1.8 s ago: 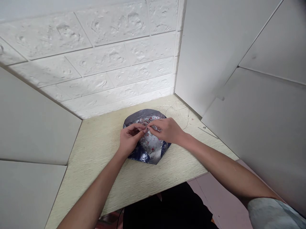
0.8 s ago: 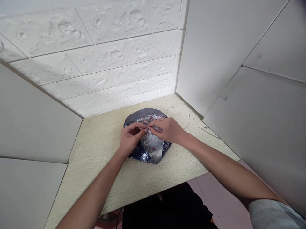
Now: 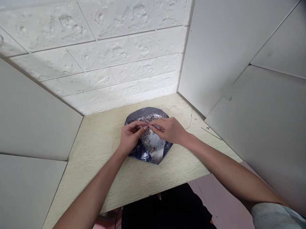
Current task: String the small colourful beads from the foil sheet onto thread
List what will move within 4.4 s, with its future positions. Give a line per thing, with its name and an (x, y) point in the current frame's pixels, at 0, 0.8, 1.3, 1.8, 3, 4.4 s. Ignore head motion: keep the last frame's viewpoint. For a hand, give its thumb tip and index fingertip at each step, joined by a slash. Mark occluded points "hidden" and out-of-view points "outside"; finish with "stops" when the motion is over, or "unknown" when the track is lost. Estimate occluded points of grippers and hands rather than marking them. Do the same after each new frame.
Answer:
thin beading thread: (174, 106) (172, 106) (171, 106) (169, 107) (167, 108) (170, 107)
left hand: (148, 128)/(147, 125) (149, 129)/(147, 125) (149, 130)/(148, 127) (148, 129)/(148, 127) (149, 129)/(147, 128) (135, 134)/(133, 135)

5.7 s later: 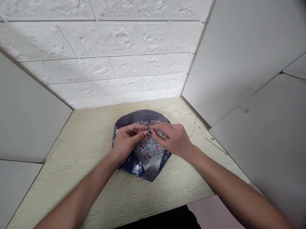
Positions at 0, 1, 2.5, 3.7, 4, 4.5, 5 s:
left hand: (150, 133)/(148, 129) (152, 136)/(148, 133) (152, 134)/(150, 133) (130, 121)/(126, 122) (146, 132)/(145, 133) (149, 142)/(149, 138) (151, 139)/(151, 140)
right hand: (154, 131)/(152, 132) (153, 133)/(152, 134) (150, 132)/(150, 134) (159, 127)/(154, 120) (151, 135)/(146, 132) (154, 130)/(153, 131) (155, 130)/(153, 131)

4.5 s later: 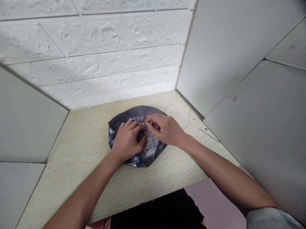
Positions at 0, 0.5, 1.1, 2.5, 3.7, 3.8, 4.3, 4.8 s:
left hand: (145, 136)/(145, 132) (147, 133)/(147, 134) (143, 126)/(141, 126) (142, 128)/(144, 126) (144, 131)/(144, 129) (144, 131)/(144, 129) (143, 128)/(142, 127) (141, 127)/(142, 125)

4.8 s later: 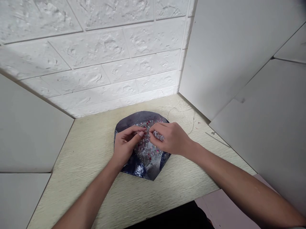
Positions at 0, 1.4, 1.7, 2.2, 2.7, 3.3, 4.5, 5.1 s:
left hand: (145, 134)/(145, 131) (151, 145)/(152, 143) (149, 141)/(150, 143) (146, 137)/(149, 137) (148, 140)/(149, 142) stops
right hand: (152, 133)/(150, 135) (153, 132)/(152, 134) (153, 132)/(152, 134) (152, 133)/(152, 134) (151, 135)/(151, 136) (150, 137)/(152, 138) (150, 139)/(154, 142) (150, 139)/(154, 143)

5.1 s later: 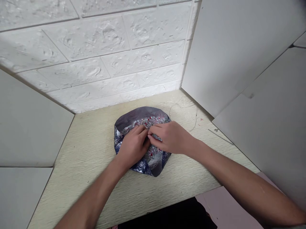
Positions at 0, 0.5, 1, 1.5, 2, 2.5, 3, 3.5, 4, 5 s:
small bead: hidden hidden hidden hidden hidden hidden hidden hidden (149, 130) (143, 125)
left hand: (148, 137)/(149, 140) (147, 138)/(149, 141) (147, 138)/(149, 141) (148, 138)/(149, 141) (147, 139)/(149, 142) (147, 139)/(149, 142) (147, 139)/(149, 142) (146, 140)/(149, 143) (148, 131)/(149, 132) (143, 128)/(141, 124)
right hand: (151, 135)/(155, 139) (150, 137)/(156, 140) (151, 137)/(155, 140) (151, 137)/(155, 139) (150, 137)/(155, 140) (151, 137)/(155, 140) (151, 138)/(155, 141) (150, 140)/(153, 142) (153, 133)/(154, 135) (152, 129)/(150, 131)

